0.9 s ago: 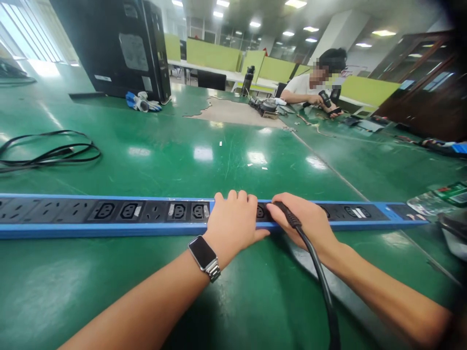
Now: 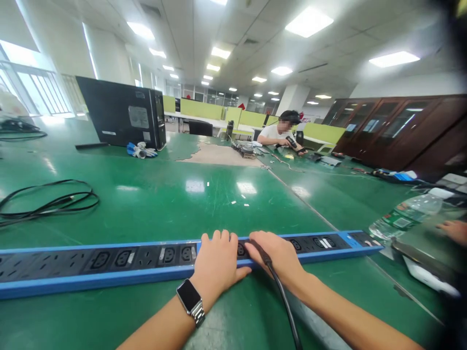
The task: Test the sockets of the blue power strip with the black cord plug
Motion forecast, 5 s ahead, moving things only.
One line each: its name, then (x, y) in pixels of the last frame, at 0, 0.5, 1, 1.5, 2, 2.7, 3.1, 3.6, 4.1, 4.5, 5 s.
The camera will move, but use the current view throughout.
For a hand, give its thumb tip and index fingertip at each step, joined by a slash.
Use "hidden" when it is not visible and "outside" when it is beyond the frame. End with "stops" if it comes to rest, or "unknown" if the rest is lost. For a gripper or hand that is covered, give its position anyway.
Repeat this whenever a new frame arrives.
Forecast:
black power cord plug: (256, 247) (258, 246) (333, 192) (163, 228) (204, 251) (209, 252) (203, 247) (196, 241) (205, 251) stops
left hand: (250, 270)/(235, 246) (250, 270)/(234, 246) (251, 271)/(235, 244) (173, 229)/(166, 210) (212, 255)/(212, 245) (219, 258)/(216, 249) (213, 252)/(210, 242) (203, 241)/(205, 234) (212, 253)/(211, 246) (211, 252)/(212, 239) (213, 250)/(212, 241)
right hand: (249, 244)/(251, 246) (247, 244)/(249, 248) (325, 188)/(299, 197) (252, 239)/(251, 228) (255, 241)/(254, 238) stops

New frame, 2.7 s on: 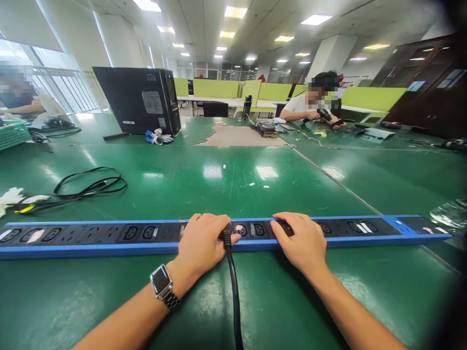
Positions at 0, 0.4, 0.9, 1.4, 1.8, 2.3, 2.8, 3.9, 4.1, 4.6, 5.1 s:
black power cord plug: (226, 230) (221, 225) (213, 220) (223, 229) (221, 228) (224, 229) (227, 234) (227, 235) (211, 217) (226, 229) (227, 231)
left hand: (237, 236)/(233, 228) (230, 230)/(228, 221) (220, 219)/(221, 213) (230, 231)/(229, 225) (228, 230)/(229, 218) (230, 228)/(230, 220) (230, 235)/(234, 226) (231, 234)/(233, 225) (222, 219)/(221, 215) (232, 232)/(234, 223) (231, 235)/(234, 225)

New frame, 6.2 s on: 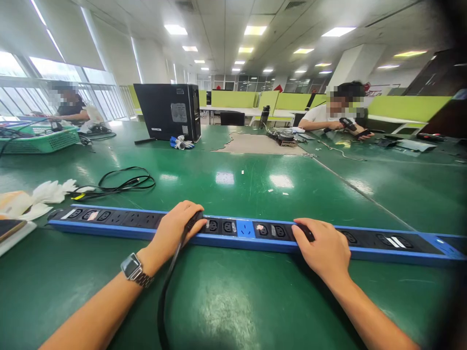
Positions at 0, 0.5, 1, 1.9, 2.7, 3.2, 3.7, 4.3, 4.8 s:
black power cord plug: (196, 218) (191, 223) (190, 219) (193, 218) (196, 222) (246, 225) (248, 230) (250, 230) (274, 208)
left hand: (204, 221)/(204, 216) (202, 216)/(201, 215) (206, 223)/(206, 222) (205, 222)/(207, 218) (203, 228)/(205, 209) (258, 231)/(256, 221) (255, 231)/(254, 222) (242, 234)/(252, 217) (240, 236)/(234, 218)
right hand: (296, 227)/(295, 225) (296, 227)/(294, 224) (296, 227)/(294, 224) (297, 227)/(294, 224) (296, 227)/(294, 224) (296, 227)/(293, 223) (296, 226)/(294, 223) (262, 244)/(262, 227) (271, 202)/(261, 200)

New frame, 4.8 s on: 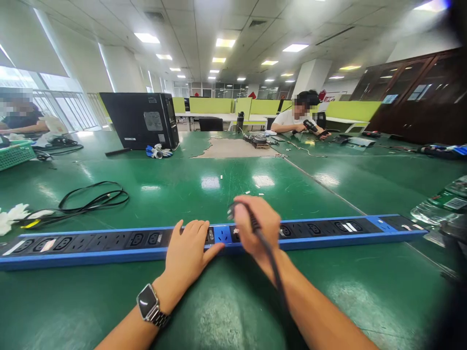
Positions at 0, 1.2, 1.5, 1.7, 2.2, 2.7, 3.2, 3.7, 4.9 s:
black power cord plug: (241, 211) (274, 230) (319, 199) (235, 233) (220, 233) (223, 234) (154, 223) (162, 235) (225, 231)
left hand: (218, 241)/(212, 224) (216, 244)/(206, 223) (215, 246)/(203, 224) (215, 246)/(203, 223) (214, 246)/(202, 223) (223, 251)/(219, 219) (162, 222)/(160, 215) (173, 238)/(173, 227) (218, 240)/(224, 223)
right hand: (239, 205)/(232, 204) (265, 227)/(264, 226) (280, 200)/(270, 198) (227, 225)/(231, 228) (216, 227)/(223, 231) (237, 245)/(247, 224) stops

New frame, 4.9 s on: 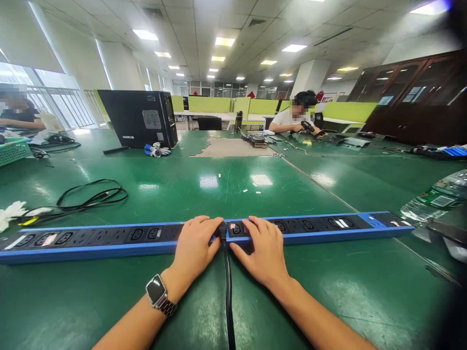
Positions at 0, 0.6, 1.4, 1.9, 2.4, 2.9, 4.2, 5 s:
black power cord plug: (222, 228) (278, 217) (269, 226) (225, 225) (221, 228) (224, 227) (157, 231) (197, 229)
left hand: (215, 237)/(221, 221) (211, 246)/(207, 221) (211, 246)/(206, 220) (210, 246)/(206, 218) (211, 244)/(207, 218) (211, 246)/(207, 218) (166, 233)/(167, 221) (199, 234)/(198, 220)
right hand: (234, 243)/(241, 223) (267, 215)/(269, 209) (266, 229)/(269, 221) (218, 229)/(224, 227) (219, 231)/(224, 228) (220, 231)/(221, 228) (233, 241)/(239, 221) (233, 242)/(239, 221)

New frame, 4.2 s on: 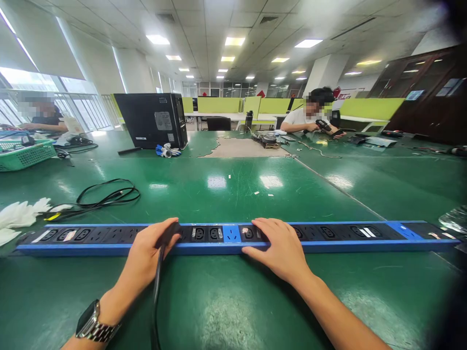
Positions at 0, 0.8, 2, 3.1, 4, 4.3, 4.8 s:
black power cord plug: (169, 231) (209, 231) (292, 226) (291, 229) (256, 225) (236, 228) (237, 229)
left hand: (178, 234)/(178, 222) (211, 236)/(210, 222) unknown
right hand: (246, 245)/(251, 224) (245, 246)/(252, 224) (285, 225)/(285, 218) (281, 230)/(282, 223) (249, 225)/(252, 219) (229, 227)/(232, 226) (228, 227)/(234, 227)

